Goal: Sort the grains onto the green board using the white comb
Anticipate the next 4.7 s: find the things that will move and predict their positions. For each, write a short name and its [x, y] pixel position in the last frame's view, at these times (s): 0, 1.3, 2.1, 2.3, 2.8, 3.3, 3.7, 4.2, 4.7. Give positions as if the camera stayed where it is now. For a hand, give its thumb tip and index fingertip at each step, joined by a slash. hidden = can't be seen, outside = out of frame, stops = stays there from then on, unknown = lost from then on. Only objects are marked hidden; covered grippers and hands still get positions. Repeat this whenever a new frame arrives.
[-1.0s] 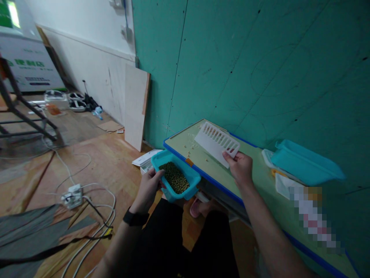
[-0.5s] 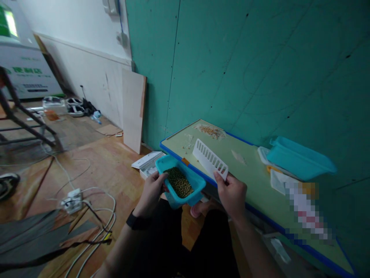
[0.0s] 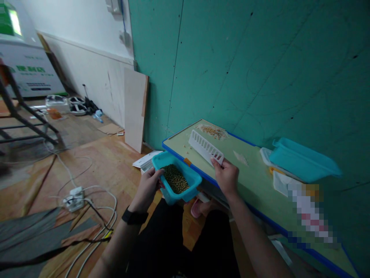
white slotted comb: [206, 148] [176, 147] [182, 130] [189, 131] [216, 141] [233, 143] [236, 143] [214, 165] [236, 154]
teal container of green beans: [176, 178] [178, 183] [180, 187] [181, 187] [187, 196] [194, 203] [194, 200] stops
left hand: [167, 170]/[163, 173] [170, 175]/[165, 179] [174, 180]/[169, 184] [173, 180]/[170, 184] [177, 189]/[175, 189] [187, 199]/[184, 194] [185, 195]/[184, 194] [184, 195]/[181, 200] [182, 195]/[181, 198]
right hand: [213, 159]/[211, 159] [189, 163]/[185, 157] [184, 140]/[183, 139] [186, 139]/[185, 140] [212, 150]/[208, 152] [235, 157]/[231, 158] [240, 157]/[236, 158] [231, 183]/[222, 173] [246, 170]/[241, 167]

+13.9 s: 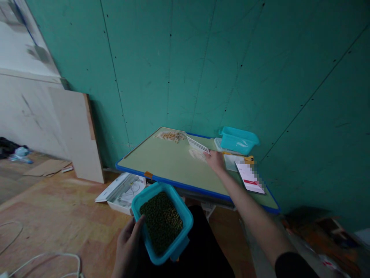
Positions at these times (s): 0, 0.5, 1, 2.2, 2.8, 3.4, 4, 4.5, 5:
white slotted comb: [198, 146] [200, 136] [190, 137] [183, 137] [180, 135] [174, 136] [173, 136] [172, 135] [169, 135]
teal container of green beans: [162, 222] [159, 218] [153, 205] [152, 205] [151, 205] [152, 205] [150, 206] [149, 209] [147, 210]
left hand: [149, 215]/[148, 216] [143, 209]/[138, 225] [141, 201]/[141, 211] [138, 205]/[138, 217] [136, 205]/[138, 217] [136, 204]/[139, 214] [133, 206]/[137, 212] [131, 208]/[136, 210] [128, 207]/[133, 211]
right hand: [206, 153]/[206, 154] [200, 144]/[200, 144] [189, 141]/[191, 137] [184, 142]/[184, 139] [182, 140]/[183, 139] [179, 141]/[180, 141] [178, 139]/[179, 140] [178, 137]/[179, 138] [174, 136]/[176, 138]

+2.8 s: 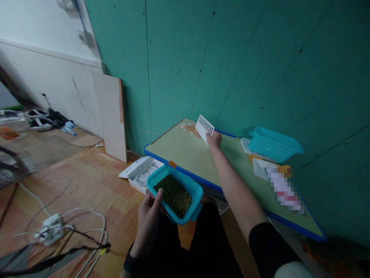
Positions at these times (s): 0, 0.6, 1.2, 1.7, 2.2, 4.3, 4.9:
white slotted comb: [205, 129] [199, 129] [197, 128] [196, 127] [193, 127] [191, 130] [183, 131]
bunch of yellow grains: [193, 130] [193, 133] [193, 135] [191, 133] [189, 134] [183, 147] [177, 150]
left hand: [162, 191]/[161, 202] [162, 190]/[162, 199] [159, 191]/[161, 197] [156, 193]/[159, 195] [154, 191]/[157, 196] [160, 193]/[162, 195] [153, 190]/[154, 193]
right hand: [207, 134]/[207, 133] [204, 135]/[204, 135] [202, 133]/[202, 134] [202, 131]/[202, 132] [198, 129]/[199, 132] [196, 133]/[195, 136] [188, 133]/[188, 134]

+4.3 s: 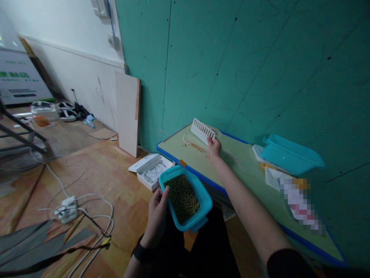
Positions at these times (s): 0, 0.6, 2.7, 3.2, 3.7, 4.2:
white slotted comb: [202, 132] [194, 132] [208, 133] [231, 161] [222, 166] [210, 155]
teal container of green beans: [184, 198] [178, 194] [175, 195] [177, 190] hidden hidden
left hand: [170, 189]/[171, 191] [164, 184]/[164, 187] [161, 186]/[162, 189] [163, 180]/[162, 186] unknown
right hand: [208, 135]/[206, 138] [199, 134]/[200, 136] [214, 137]/[214, 141] [238, 170]/[237, 175] [229, 176]/[228, 177] [217, 167]/[215, 166]

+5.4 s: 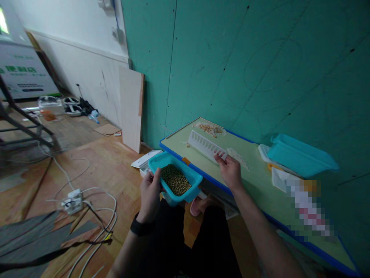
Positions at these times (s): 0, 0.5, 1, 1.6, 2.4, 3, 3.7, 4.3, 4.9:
white slotted comb: [207, 148] [204, 149] [200, 156] [225, 152] [224, 153] [217, 154] [215, 159] [236, 163] [212, 186]
teal container of green beans: [175, 178] [175, 178] [175, 178] [176, 179] [176, 178] [176, 179] [179, 181] [180, 181] [183, 184]
left hand: [162, 168]/[160, 178] [162, 168]/[160, 178] [161, 168]/[159, 178] [163, 170]/[161, 179] [164, 170]/[162, 178] [164, 170]/[162, 178] [168, 175]/[166, 181] [169, 175]/[167, 181] [175, 179]/[172, 188]
right hand: [215, 155]/[212, 155] [212, 156]/[210, 155] [211, 162]/[209, 162] [233, 159]/[231, 159] [233, 160]/[231, 160] [227, 161]/[224, 160] [225, 168]/[222, 167] [245, 175]/[242, 172] [228, 203]/[220, 192]

